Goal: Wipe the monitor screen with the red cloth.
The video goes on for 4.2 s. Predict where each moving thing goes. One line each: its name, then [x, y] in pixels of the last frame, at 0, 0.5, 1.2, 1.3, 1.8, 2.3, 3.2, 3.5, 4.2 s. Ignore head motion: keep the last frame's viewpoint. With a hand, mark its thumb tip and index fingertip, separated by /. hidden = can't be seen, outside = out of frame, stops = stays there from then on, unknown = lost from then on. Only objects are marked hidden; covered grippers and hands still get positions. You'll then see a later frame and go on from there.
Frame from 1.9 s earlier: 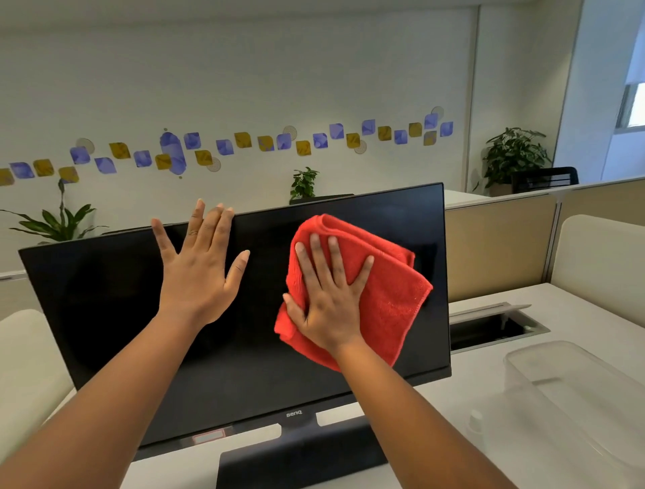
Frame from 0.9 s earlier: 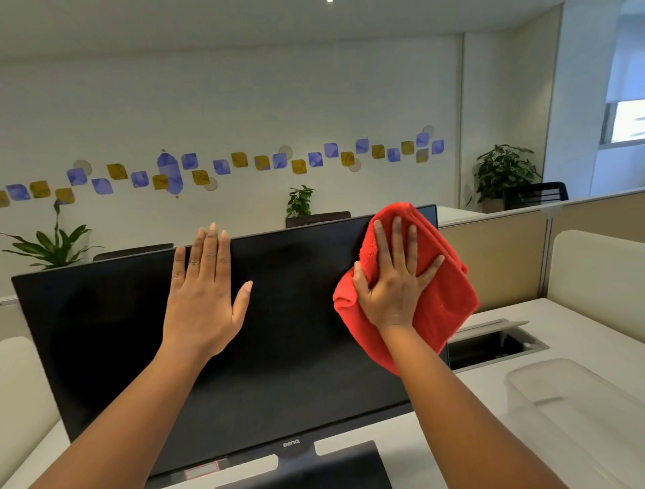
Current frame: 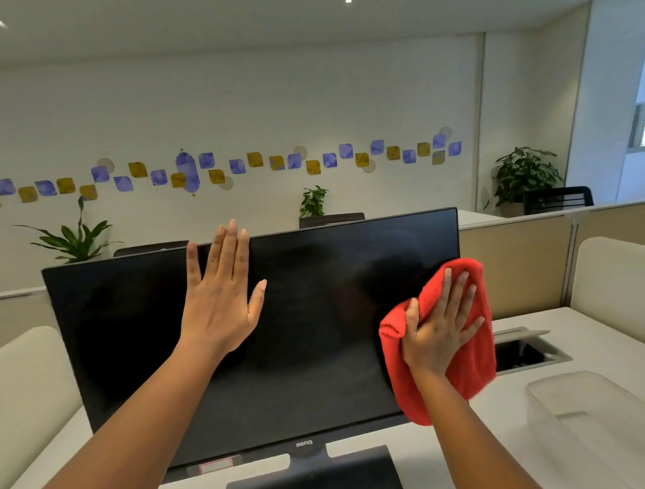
red cloth: [441, 341] [372, 312] [291, 309] [269, 312] [255, 392] [228, 310] [188, 452] [224, 458] [337, 411]
left hand: [264, 278]/[239, 227] [112, 299]/[88, 253] [102, 302]/[85, 259] [102, 300]/[86, 258] [90, 299]/[82, 256] [78, 291]/[80, 255] [88, 294]/[81, 254] [94, 295]/[83, 255] [121, 284]/[105, 246]
right hand: [417, 298]/[452, 272] [318, 292]/[333, 252] [231, 285]/[239, 247] [198, 303]/[202, 261] [201, 411]/[178, 368] [153, 312]/[164, 256] outside/[104, 466] outside/[154, 470] [291, 404]/[290, 355]

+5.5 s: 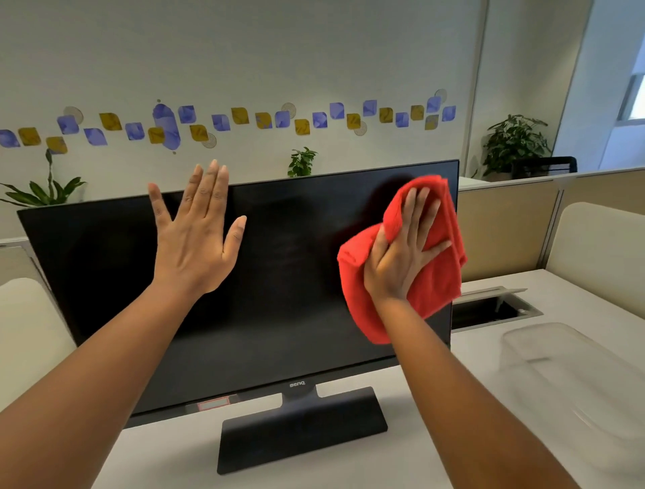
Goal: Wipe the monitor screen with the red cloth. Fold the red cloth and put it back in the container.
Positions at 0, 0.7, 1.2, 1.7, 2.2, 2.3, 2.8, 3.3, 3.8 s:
red cloth: [405, 260] [420, 306] [386, 347] [299, 392] [295, 421] [313, 414] [335, 451] outside [308, 436]
left hand: [242, 216]/[219, 166] [251, 212]/[232, 170] [254, 213]/[232, 170] [246, 209]/[229, 170] [246, 209]/[230, 174] [244, 205]/[230, 171] [294, 407]/[299, 377] [295, 435]/[290, 433] [250, 419]/[248, 409]
right hand: [387, 214]/[415, 187] [401, 266]/[433, 246] [373, 313]/[400, 291] [283, 366]/[293, 325] [314, 352]/[294, 359] [324, 346]/[306, 359] [332, 374]/[327, 396] [364, 425]/[349, 416] [384, 384]/[372, 373]

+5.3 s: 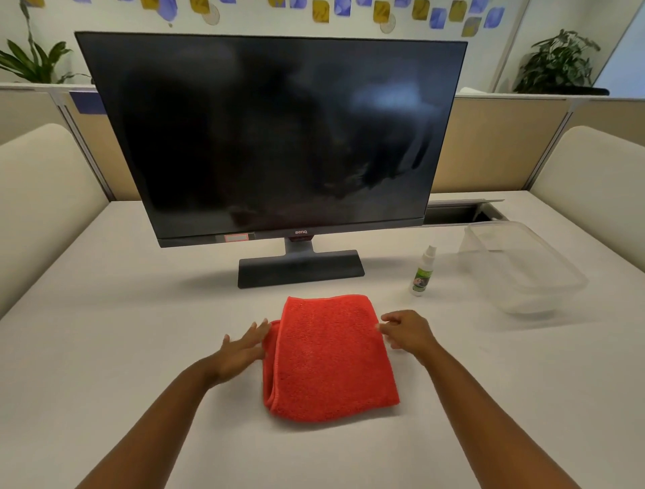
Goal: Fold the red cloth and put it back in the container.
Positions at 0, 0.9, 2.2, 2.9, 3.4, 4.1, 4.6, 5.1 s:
red cloth: [330, 357] [325, 347] [324, 349] [319, 309] [327, 315] [333, 329] [355, 303] [499, 223]
left hand: [267, 351]/[268, 317] [289, 305]/[272, 284] [314, 343]/[321, 324] [284, 295]/[273, 281] [311, 301]/[302, 280] [313, 319]/[303, 295] [301, 296]/[288, 276] [380, 289]/[365, 264]
right hand: [376, 324]/[380, 316] [347, 308]/[347, 288] [368, 359]/[352, 359] [352, 275]/[351, 267] [343, 291]/[357, 279] [331, 325]/[355, 313] [362, 295]/[377, 283] [502, 215]/[508, 215]

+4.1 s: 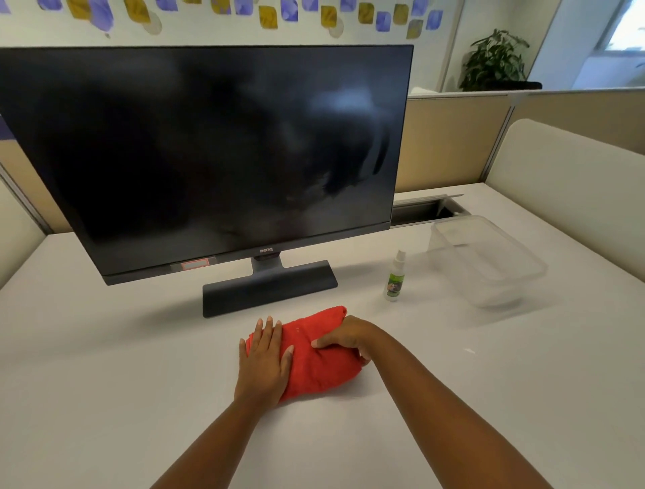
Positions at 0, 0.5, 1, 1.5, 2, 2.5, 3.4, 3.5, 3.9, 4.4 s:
red cloth: [310, 353] [330, 326] [464, 228] [518, 214] [491, 229] [491, 249] [484, 254] [492, 252] stops
small white spray bottle with green label: [396, 276] [396, 276] [396, 276] [396, 276] [396, 276] [396, 276] [396, 276] [396, 276] [395, 277] [445, 212]
left hand: [289, 341]/[277, 316] [274, 319]/[258, 298] [356, 300]/[338, 276] [366, 306]/[351, 281] [373, 301]/[357, 276] stops
right hand: [309, 346]/[333, 328] [337, 312]/[352, 295] [465, 216]/[471, 214] [514, 206]/[521, 208] [495, 241]/[502, 242] [490, 250]/[519, 260] [477, 240]/[477, 242] [459, 222]/[454, 222] [391, 284]/[385, 261] [446, 215]/[449, 198]

